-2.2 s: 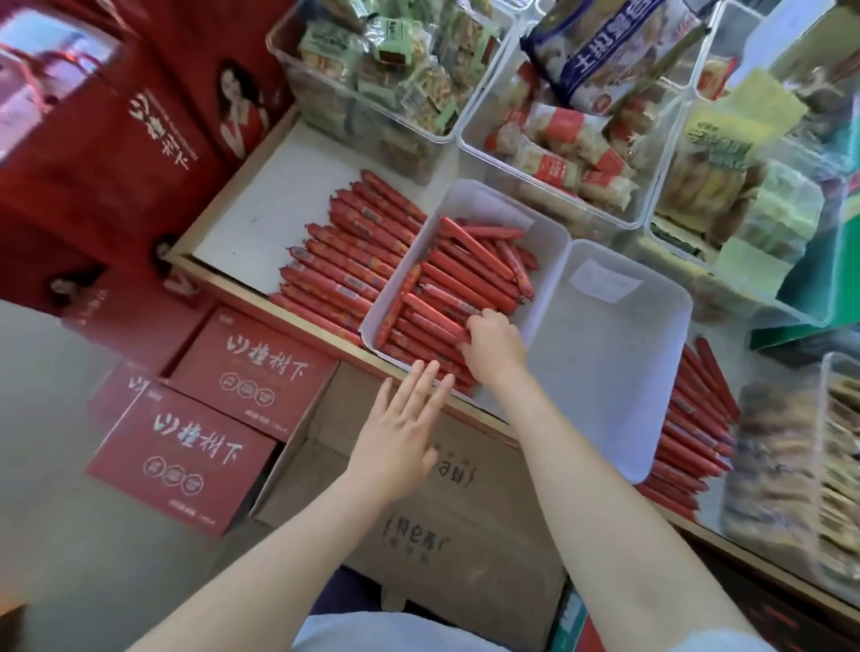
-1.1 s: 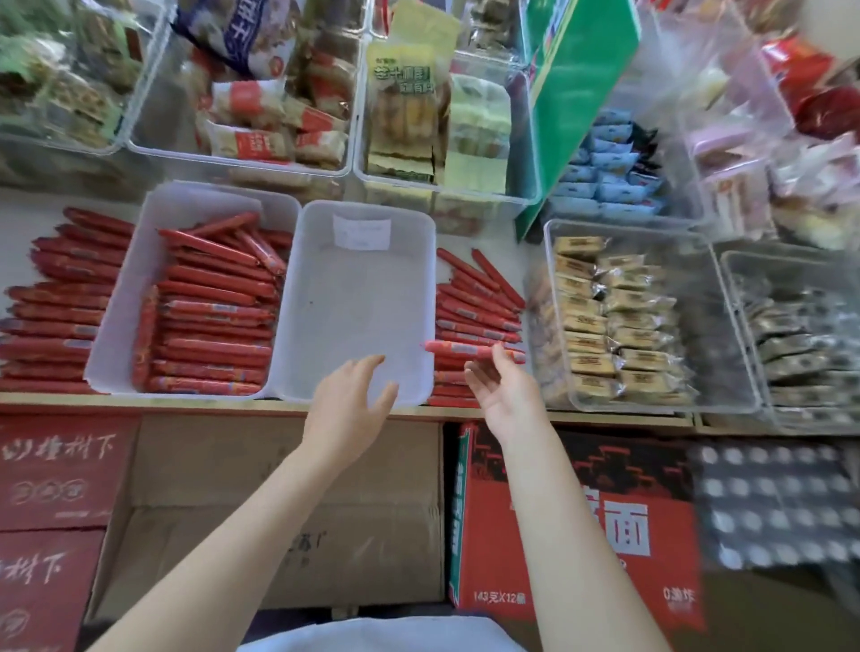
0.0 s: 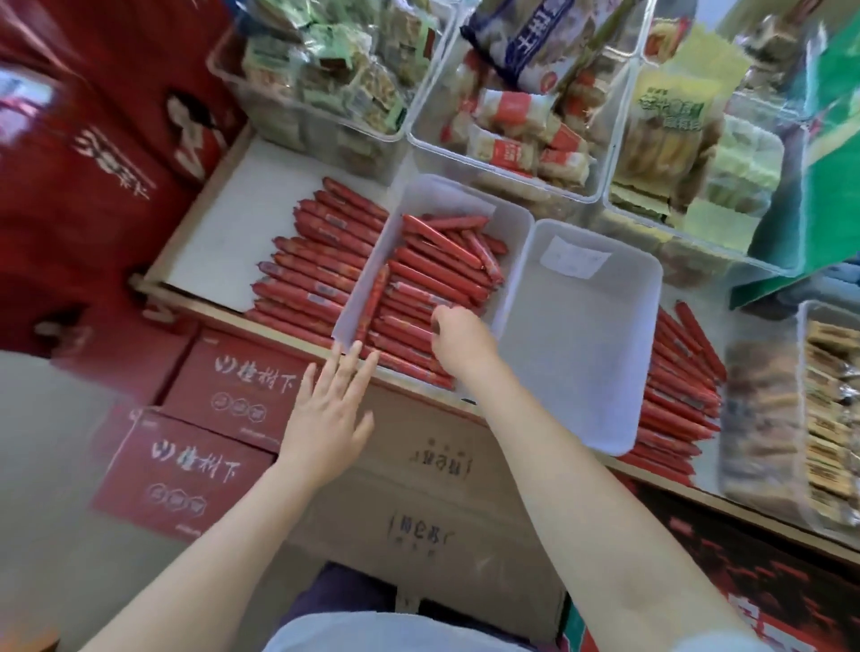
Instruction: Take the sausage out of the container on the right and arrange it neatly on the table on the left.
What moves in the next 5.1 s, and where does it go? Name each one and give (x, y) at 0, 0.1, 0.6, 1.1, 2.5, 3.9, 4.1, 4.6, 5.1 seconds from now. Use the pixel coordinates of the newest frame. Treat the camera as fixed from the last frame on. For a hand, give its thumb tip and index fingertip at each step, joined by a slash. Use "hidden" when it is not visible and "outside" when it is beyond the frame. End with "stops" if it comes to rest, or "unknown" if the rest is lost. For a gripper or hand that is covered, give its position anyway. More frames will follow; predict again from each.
red sausage stick: (423, 296) (425, 298) (468, 328) (649, 370) hidden hidden hidden hidden hidden
red sausage stick: hidden hidden hidden hidden (422, 293) (676, 383) hidden hidden hidden
red sausage stick: hidden hidden hidden hidden hidden (434, 319) (434, 319) (415, 311) (436, 311)
left hand: (368, 412)/(369, 350) (365, 415)/(366, 349) (373, 403)/(365, 344) (537, 484)/(557, 423) (386, 432)/(391, 360) (564, 459)/(560, 412) (555, 458)/(559, 406) (406, 440)/(404, 370) (417, 426)/(406, 358)
right hand: (443, 330)/(437, 325) (451, 339)/(445, 327) (477, 301)/(470, 305) (659, 386)/(648, 383) (469, 318)/(456, 298) (670, 406)/(654, 391) (667, 389)/(661, 376) (449, 327)/(446, 325) (451, 312)/(456, 319)

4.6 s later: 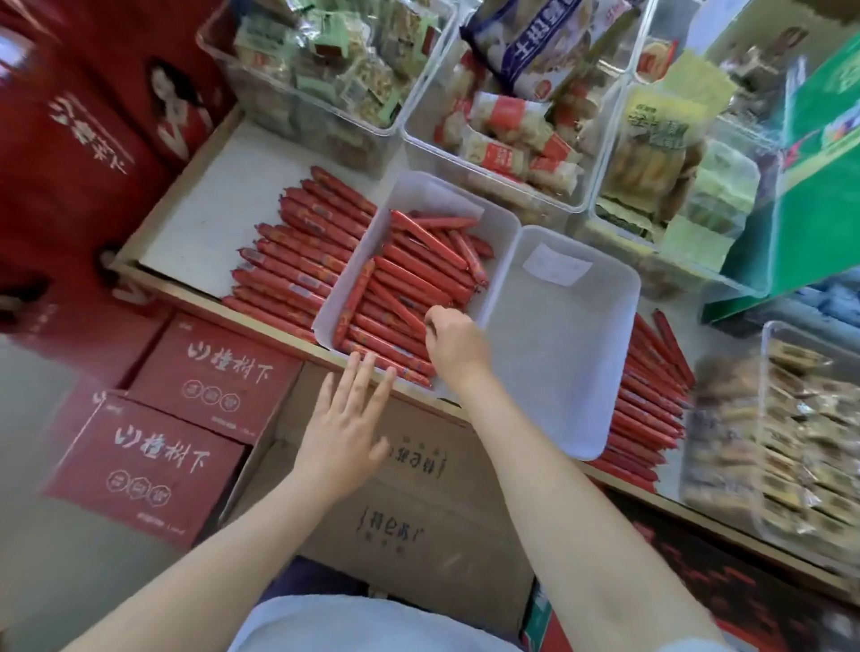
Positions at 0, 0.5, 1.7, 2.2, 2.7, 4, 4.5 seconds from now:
red sausage stick: (400, 308) (422, 309) (642, 403) (646, 405) stops
red sausage stick: hidden hidden hidden (402, 361) (374, 346) (243, 227) (270, 264)
red sausage stick: hidden hidden hidden hidden hidden (349, 326) (378, 330)
left hand: (383, 437)/(385, 367) (395, 423)/(388, 355) (527, 484)/(549, 418) (434, 445)/(450, 383) (316, 412)/(335, 341) (262, 247)/(269, 225) (315, 293)/(327, 259)
right hand: (433, 326)/(430, 324) (437, 311)/(440, 319) (654, 391)/(643, 405) (645, 397)/(626, 403) (416, 360)/(440, 347) (379, 330)/(375, 324) (399, 342)/(407, 332)

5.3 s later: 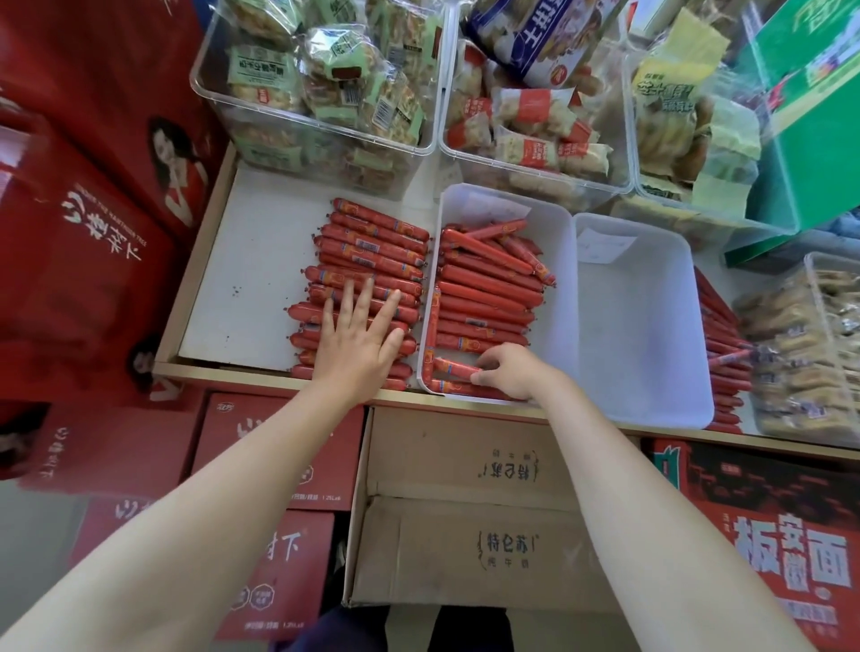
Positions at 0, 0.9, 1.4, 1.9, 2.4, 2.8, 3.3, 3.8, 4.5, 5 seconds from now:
red sausage stick: (461, 370) (352, 291) (353, 305) hidden hidden hidden hidden hidden hidden hidden
red sausage stick: (466, 344) (461, 344) (480, 336) (379, 322) (355, 292) hidden hidden hidden hidden hidden
red sausage stick: hidden hidden hidden (455, 328) (458, 337) (500, 324) (392, 252) (358, 297) hidden hidden
red sausage stick: hidden hidden hidden hidden hidden (465, 318) (465, 318) (457, 338) (465, 324) (509, 353)
left hand: (396, 327)/(392, 285) (390, 292)/(392, 278) (397, 318)/(391, 284) (399, 295)/(405, 290) (387, 304)/(392, 282) (387, 296)/(390, 278) (392, 262)/(393, 256) (393, 323)/(389, 280) (388, 346)/(384, 301) (477, 334)/(476, 342)
right hand: (472, 374)/(478, 365) (486, 350)/(481, 338) (499, 349)/(501, 342) (480, 317)/(465, 315) (472, 340)/(474, 326) (497, 319)/(495, 326) (498, 320)/(489, 314) (466, 329)/(474, 321) (471, 315)/(454, 314) (533, 368)/(523, 345)

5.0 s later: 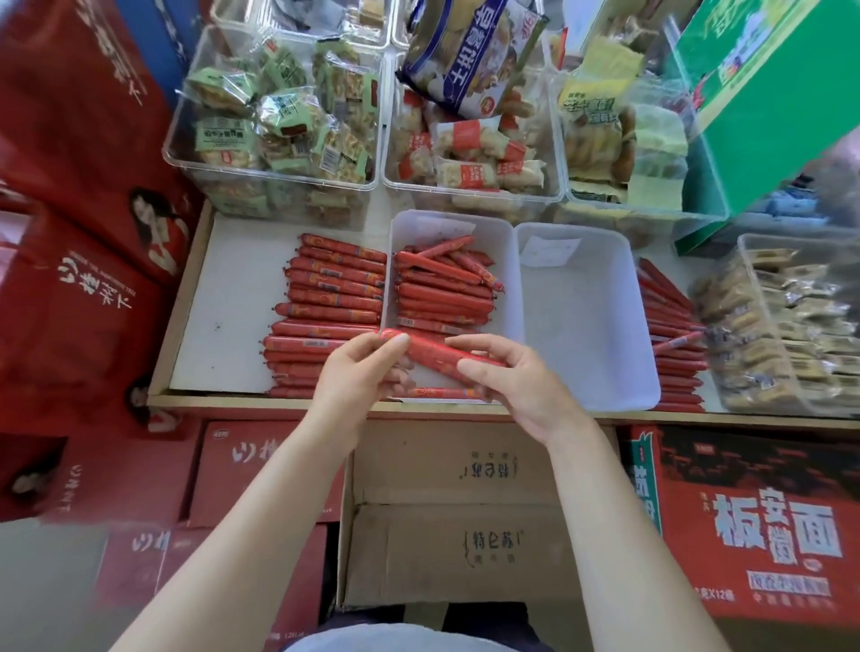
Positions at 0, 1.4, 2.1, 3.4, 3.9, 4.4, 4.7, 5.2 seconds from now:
red sausage stick: (438, 354) (676, 349) (675, 341) stops
red sausage stick with orange print: (402, 353) (402, 353) (426, 358) (334, 282) (326, 312) hidden hidden hidden
red sausage stick: hidden (430, 339) (430, 339) (430, 339) (429, 345) (414, 319) (336, 298) (325, 317)
red sausage stick: hidden hidden hidden hidden hidden hidden (425, 351) (423, 368)
left hand: (406, 339)/(408, 347) (649, 411)/(616, 379) (397, 449)/(400, 387) (340, 282)/(340, 259) (359, 331)/(356, 301) (421, 331)/(415, 304) (363, 298)/(370, 271) (365, 334)/(366, 302)
right hand: (459, 365)/(449, 345) (685, 323)/(682, 345) (455, 373)/(460, 373) (466, 329)/(452, 333) (451, 359)/(456, 351) (433, 292)/(410, 325) (448, 327)/(438, 330) (439, 368)/(437, 355)

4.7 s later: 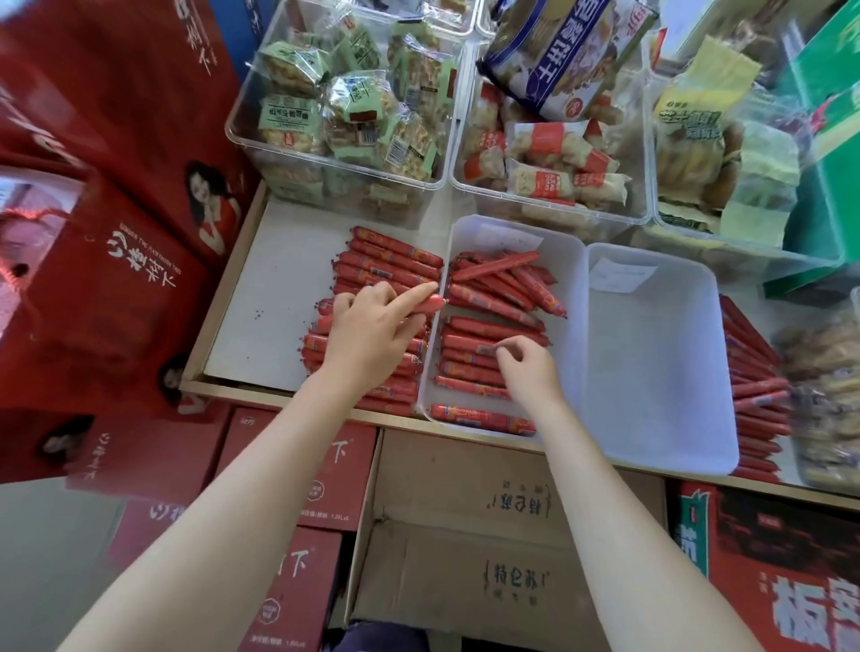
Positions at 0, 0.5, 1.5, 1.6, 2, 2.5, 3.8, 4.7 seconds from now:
red sausage stick: (387, 305) (372, 322) hidden hidden hidden hidden hidden hidden
red sausage stick: (473, 372) (468, 391) (476, 344) (469, 332) (372, 317) hidden hidden hidden
red sausage stick: hidden hidden hidden hidden (483, 338) (507, 320) (369, 332) hidden
red sausage stick: hidden hidden hidden hidden hidden hidden (487, 354) (754, 410)
left hand: (416, 309)/(427, 280) (412, 347)/(416, 310) (477, 358)/(471, 325) (462, 346)/(463, 319) (404, 336)/(397, 299) (429, 325)/(416, 282) (399, 335)/(395, 301) (661, 389)/(657, 408)
right hand: (501, 350)/(490, 352) (485, 392)/(483, 376) (489, 303)/(475, 336) (505, 297)/(476, 329) (515, 358)/(513, 332) (536, 316)/(537, 327) (512, 349)/(503, 356) (762, 400)/(748, 409)

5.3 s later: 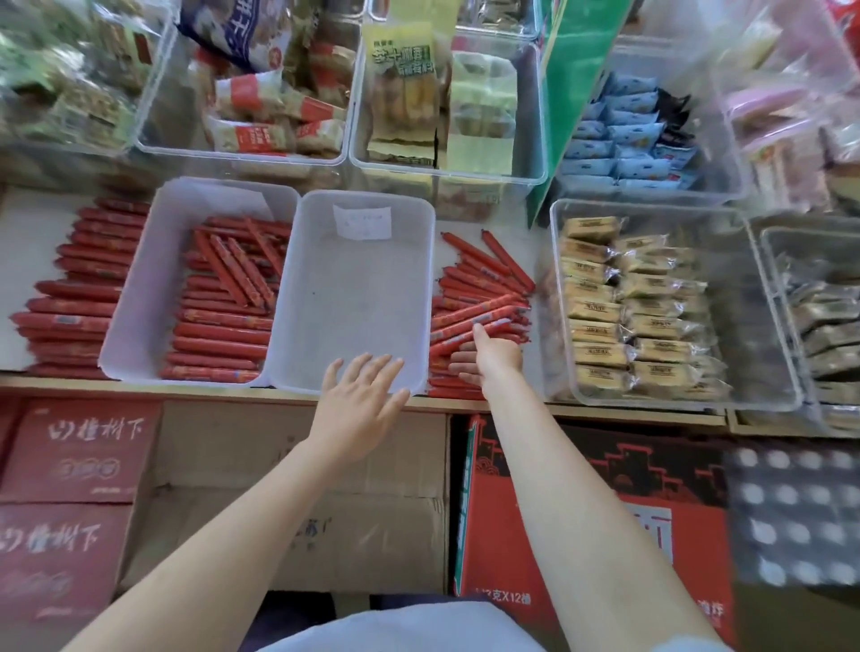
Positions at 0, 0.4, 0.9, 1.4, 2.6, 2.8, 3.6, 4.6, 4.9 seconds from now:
red sausage stick: (470, 336) (470, 316) hidden hidden hidden hidden hidden hidden hidden
red sausage stick with orange print: (211, 374) (211, 374) (211, 374) (211, 374) (81, 330) (35, 321) (81, 323) hidden hidden
red sausage stick with orange print: hidden hidden hidden hidden hidden hidden (204, 334) (75, 292) (6, 282)
left hand: (404, 388)/(397, 359) (405, 387)/(400, 359) (400, 386)/(399, 355) (165, 421)/(156, 373) (33, 309)/(69, 301) (3, 298)/(16, 292) (92, 343)/(95, 304) (24, 295)/(70, 290) outside/(26, 269)
right hand: (475, 328)/(458, 353) (490, 307)/(484, 322) (447, 313)/(463, 286) (243, 346)/(239, 342) (101, 339)/(92, 352) (143, 326)/(126, 345) (220, 345)/(239, 320) (111, 287)/(93, 333) (159, 294)/(152, 316)

